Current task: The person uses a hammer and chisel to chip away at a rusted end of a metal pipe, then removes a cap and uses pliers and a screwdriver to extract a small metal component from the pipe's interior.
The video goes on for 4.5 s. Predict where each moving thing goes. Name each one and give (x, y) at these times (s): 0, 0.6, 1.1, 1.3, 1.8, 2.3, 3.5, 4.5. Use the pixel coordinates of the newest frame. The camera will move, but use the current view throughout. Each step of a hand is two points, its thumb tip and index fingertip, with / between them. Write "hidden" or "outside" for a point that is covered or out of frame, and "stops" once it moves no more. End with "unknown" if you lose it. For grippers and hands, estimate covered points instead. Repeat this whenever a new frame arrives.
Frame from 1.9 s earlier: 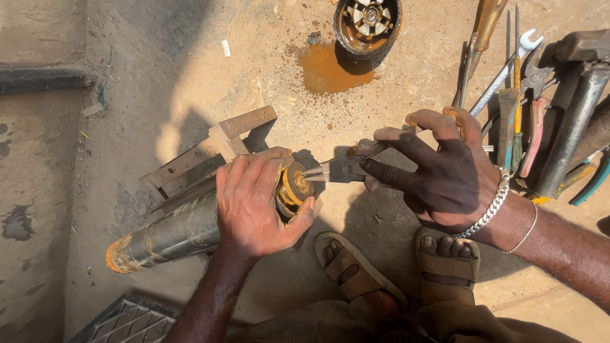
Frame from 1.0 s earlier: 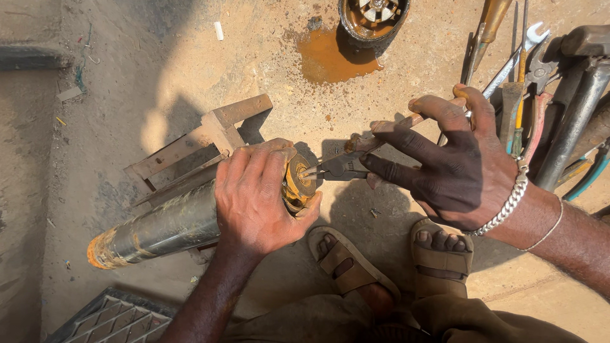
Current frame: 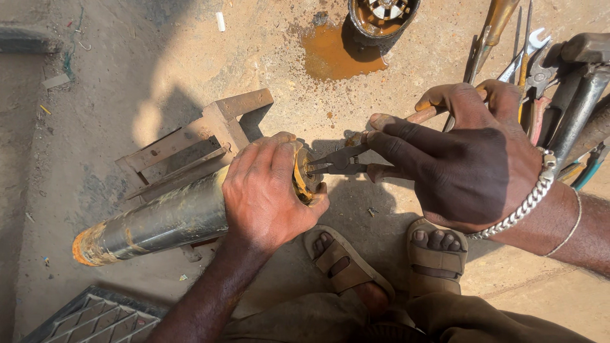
long-nose pliers with brownish handles: (367, 155) (370, 159) (373, 154) (373, 151) (376, 144) (378, 163) (363, 151) (359, 162)
left hand: (322, 189)/(293, 145) (324, 185)/(293, 146) (335, 188)/(295, 142) (333, 188)/(296, 140) (326, 178)/(300, 137) (328, 183)/(297, 143) (316, 200)/(276, 137) (311, 196)/(283, 135)
right hand: (398, 173)/(376, 138) (425, 187)/(383, 178) (419, 180)/(382, 170) (437, 179)/(393, 160) (439, 156)/(391, 135) (410, 185)/(398, 156) (418, 174)/(370, 152) (397, 175)/(371, 161)

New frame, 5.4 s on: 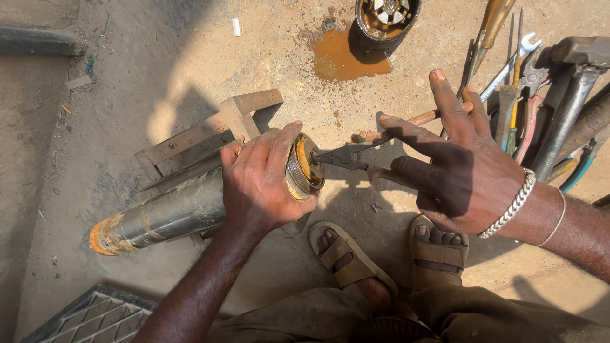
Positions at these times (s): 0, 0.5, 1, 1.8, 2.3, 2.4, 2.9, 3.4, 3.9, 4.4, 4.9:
long-nose pliers with brownish handles: (372, 155) (371, 153) (370, 151) (369, 145) (367, 140) (370, 139) (375, 155) (372, 154) (368, 173) (351, 188) (379, 160)
left hand: (316, 188)/(294, 124) (315, 189)/(292, 123) (319, 187)/(292, 124) (324, 190)/(294, 121) (329, 192)/(302, 119) (325, 193)/(303, 120) (325, 191)/(297, 120) (325, 185)/(294, 123) (318, 182)/(292, 126) stops
right hand: (425, 198)/(385, 172) (438, 189)/(384, 163) (431, 178)/(378, 162) (422, 182)/(379, 154) (421, 165)/(397, 136) (425, 162)/(402, 131) (415, 182)/(401, 153) (407, 193)/(379, 166) (379, 209)/(371, 163) (353, 219)/(349, 173) (387, 194)/(387, 155)

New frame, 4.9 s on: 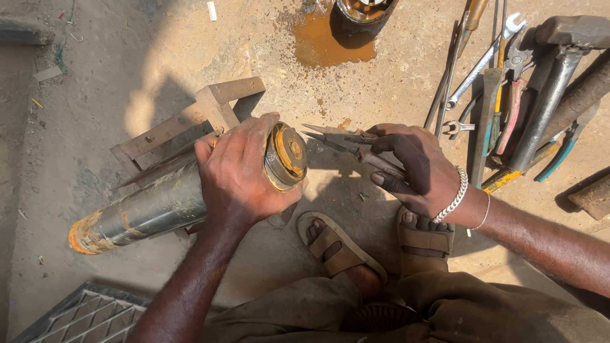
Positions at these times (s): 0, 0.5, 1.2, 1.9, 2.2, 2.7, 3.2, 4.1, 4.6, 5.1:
long-nose pliers with brownish handles: (362, 149) (391, 138) (409, 108) stops
long screwdriver with yellow shaft and green handle: (498, 84) (498, 84) (495, 70) (379, 222) (363, 239) (370, 220) (342, 234) (353, 235) (350, 223) (374, 219)
rusty disc on a steel shaft: (293, 150) (286, 151) (288, 150) (294, 149) (293, 148) (293, 145) (288, 145) (290, 131) (282, 126) (285, 122)
left hand: (302, 170)/(271, 116) (301, 172)/(269, 122) (307, 172)/(267, 123) (321, 180)/(282, 121) (311, 170)/(282, 120) (309, 166)/(282, 118) (309, 168)/(276, 119) (308, 156)/(271, 107) (286, 179)/(253, 96) (280, 169)/(248, 99)
right hand: (372, 183)/(371, 143) (392, 171)/(395, 131) (477, 95)/(508, 68) (363, 212)/(353, 162) (336, 213)/(329, 179) (342, 210)/(328, 175) (311, 226)/(311, 181) (332, 203)/(322, 164) (325, 194)/(311, 151) (338, 190)/(317, 151)

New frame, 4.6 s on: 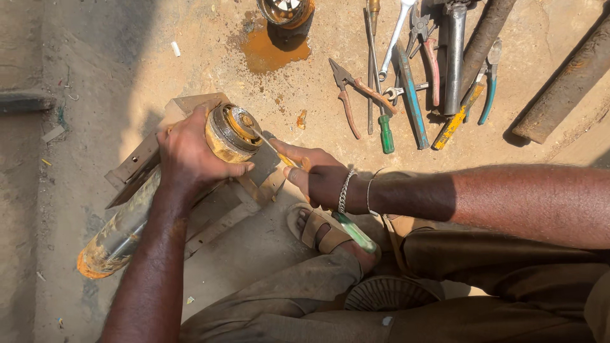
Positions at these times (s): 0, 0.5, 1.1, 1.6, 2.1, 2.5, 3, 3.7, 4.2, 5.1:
long screwdriver with yellow shaft and green handle: (305, 181) (320, 168) (320, 165) (288, 190) (297, 182) (288, 193) (318, 180) (297, 186) (288, 180) (295, 166)
rusty disc on a steel shaft: (244, 124) (247, 122) (250, 119) (251, 119) (254, 118) (256, 116) (259, 113) (258, 111) (256, 114) (249, 106)
left hand: (257, 170)/(214, 103) (251, 164)/(211, 107) (257, 162)/(213, 105) (257, 162)/(217, 103) (263, 158)/(218, 100) (266, 155)/(219, 101) (271, 151)/(222, 96) (268, 150)/(220, 97) (264, 152)/(223, 98) (248, 156)/(222, 90)
right hand: (289, 171)/(272, 139) (296, 163)/(276, 136) (303, 160)/(280, 134) (278, 180)/(271, 142) (284, 170)/(268, 135) (279, 175)/(272, 136) (304, 168)/(292, 135) (288, 169)/(285, 134) (279, 161)/(277, 125) (284, 156)/(278, 124)

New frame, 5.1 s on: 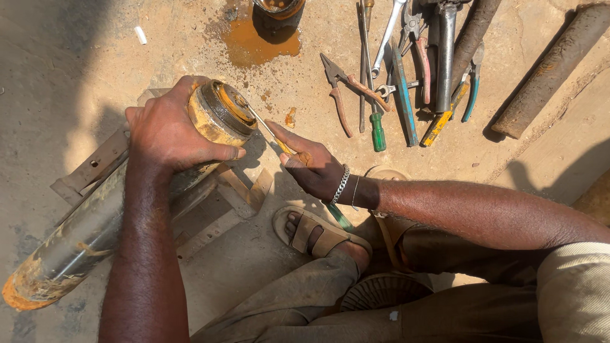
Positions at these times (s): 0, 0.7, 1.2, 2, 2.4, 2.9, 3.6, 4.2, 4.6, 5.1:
long screwdriver with yellow shaft and green handle: (300, 167) (301, 152) (283, 149) (281, 142) (283, 140) (397, 71) (394, 49) stops
rusty disc on a steel shaft: (236, 103) (237, 102) (233, 103) (233, 106) (232, 104) (241, 100) (248, 108) (258, 106) (270, 96) (284, 85)
left hand: (237, 158)/(203, 84) (236, 158)/(205, 87) (234, 159)/(199, 84) (252, 149)/(194, 79) (230, 159)/(193, 84) (238, 156)/(201, 80) (259, 158)/(206, 86) (246, 166)/(213, 101) (263, 158)/(213, 92) (264, 159)/(211, 75)
right hand: (280, 156)/(270, 122) (284, 148)/(271, 115) (265, 142)/(259, 110) (267, 133)/(258, 111) (263, 131)/(253, 106) (376, 67)/(375, 47) (269, 134)/(227, 89) (274, 128)/(246, 88) (283, 118)/(254, 84) (290, 104)/(268, 74)

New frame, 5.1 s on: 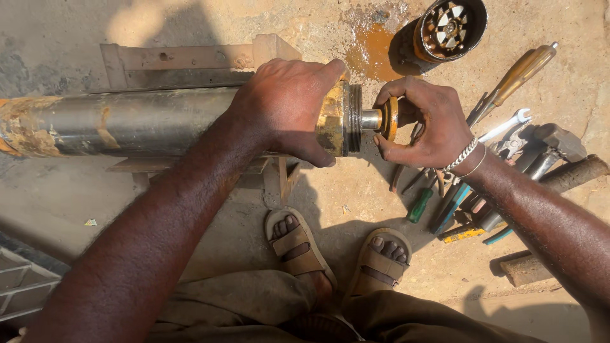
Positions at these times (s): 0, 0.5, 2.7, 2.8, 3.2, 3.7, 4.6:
rusty steel pipe (pump motor cylinder): (176, 122) (191, 122) (210, 123) (209, 124) (201, 125) (195, 121) (196, 118)
rusty disc on a steel shaft: (389, 119) (390, 120) (377, 120) (376, 120) (378, 120) (390, 118) (409, 114)
left hand: (323, 167)/(334, 62) (323, 162)/(338, 59) (332, 168)/(315, 81) (330, 168)/(318, 81) (329, 168)/(319, 73) (324, 162)/(333, 57) (337, 164)/(344, 60)

